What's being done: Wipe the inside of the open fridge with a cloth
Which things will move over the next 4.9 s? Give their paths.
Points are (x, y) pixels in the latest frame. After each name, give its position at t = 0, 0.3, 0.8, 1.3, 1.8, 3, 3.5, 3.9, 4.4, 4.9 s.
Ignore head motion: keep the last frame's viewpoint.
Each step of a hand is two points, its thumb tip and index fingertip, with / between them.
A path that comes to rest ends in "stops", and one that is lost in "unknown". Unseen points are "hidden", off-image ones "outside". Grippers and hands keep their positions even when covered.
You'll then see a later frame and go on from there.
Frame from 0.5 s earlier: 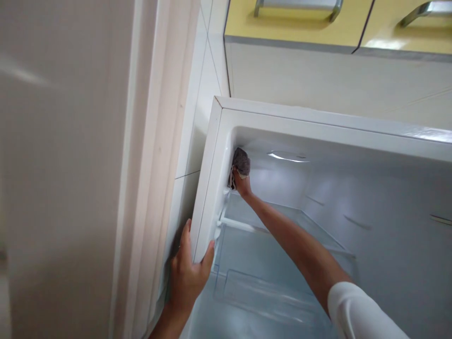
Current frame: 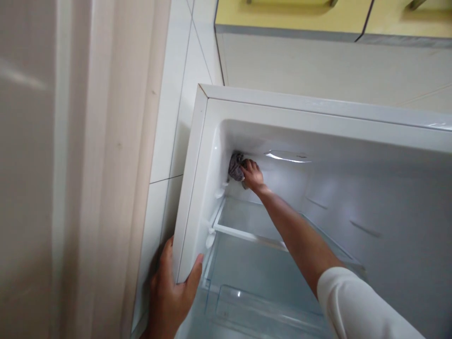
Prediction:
grey and cream cloth: (237, 167) (282, 170) (283, 206) (251, 201) (233, 207) hidden (299, 201) (337, 182) (313, 188) (313, 187)
right hand: (245, 174)/(240, 165) (287, 179)/(288, 172) (290, 211)/(286, 207) (252, 208)/(252, 205) (228, 220)/(231, 212) unknown

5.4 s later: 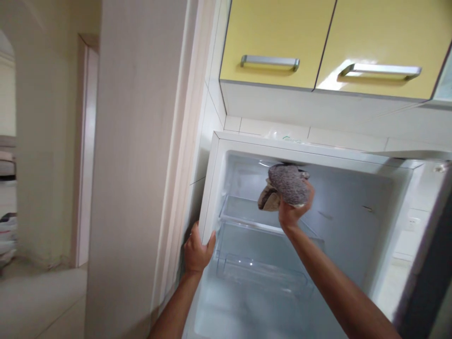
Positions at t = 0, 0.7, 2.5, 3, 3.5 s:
grey and cream cloth: (285, 186) (244, 173) hidden hidden hidden
left hand: (212, 231)/(199, 221) (212, 233)/(200, 221) (205, 238)/(201, 232) outside unknown
right hand: (281, 188)/(297, 177) (238, 174)/(239, 166) unknown

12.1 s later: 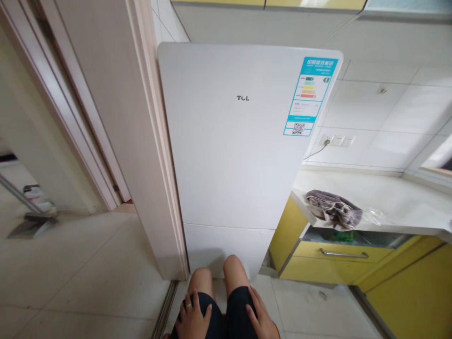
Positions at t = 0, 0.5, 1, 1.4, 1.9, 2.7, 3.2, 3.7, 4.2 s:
left hand: (203, 308)/(194, 293) (205, 300)/(195, 288) (205, 298)/(196, 288) (205, 294)/(196, 285) (205, 296)/(196, 286) (203, 302)/(196, 288) (202, 304)/(195, 290) (164, 221)/(177, 214) (161, 193)/(177, 186)
right hand: (247, 306)/(246, 291) (254, 299)/(252, 288) (351, 222)/(349, 223) (355, 201)/(352, 203) (336, 204)/(331, 205) (237, 307)/(238, 283) (238, 306)/(240, 282) (238, 306)/(240, 283) (237, 307)/(239, 286)

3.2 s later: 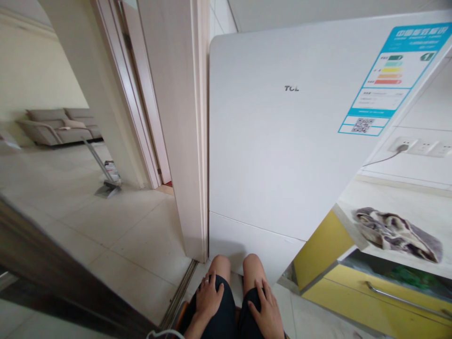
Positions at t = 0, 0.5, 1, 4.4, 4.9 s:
grey and cream cloth: (395, 234) (395, 234) (395, 234) (395, 234) outside
white upper fridge door: (282, 137) (282, 137) (282, 137) outside hidden
left hand: (219, 286)/(213, 271) (195, 204)/(206, 200) (195, 179)/(209, 175) outside outside

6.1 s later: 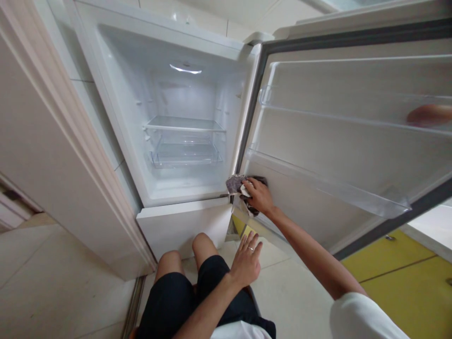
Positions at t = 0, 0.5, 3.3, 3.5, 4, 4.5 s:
grey and cream cloth: (244, 190) (237, 196) (270, 190) (249, 202) hidden hidden
left hand: (255, 262)/(263, 244) (236, 283)/(244, 276) (241, 265)/(250, 264) (246, 243)/(253, 236) (254, 223)/(256, 210) (254, 230)/(259, 214)
right hand: (246, 195)/(241, 183) (232, 204)/(226, 200) (272, 191)/(266, 188) (256, 202)/(247, 195) unknown

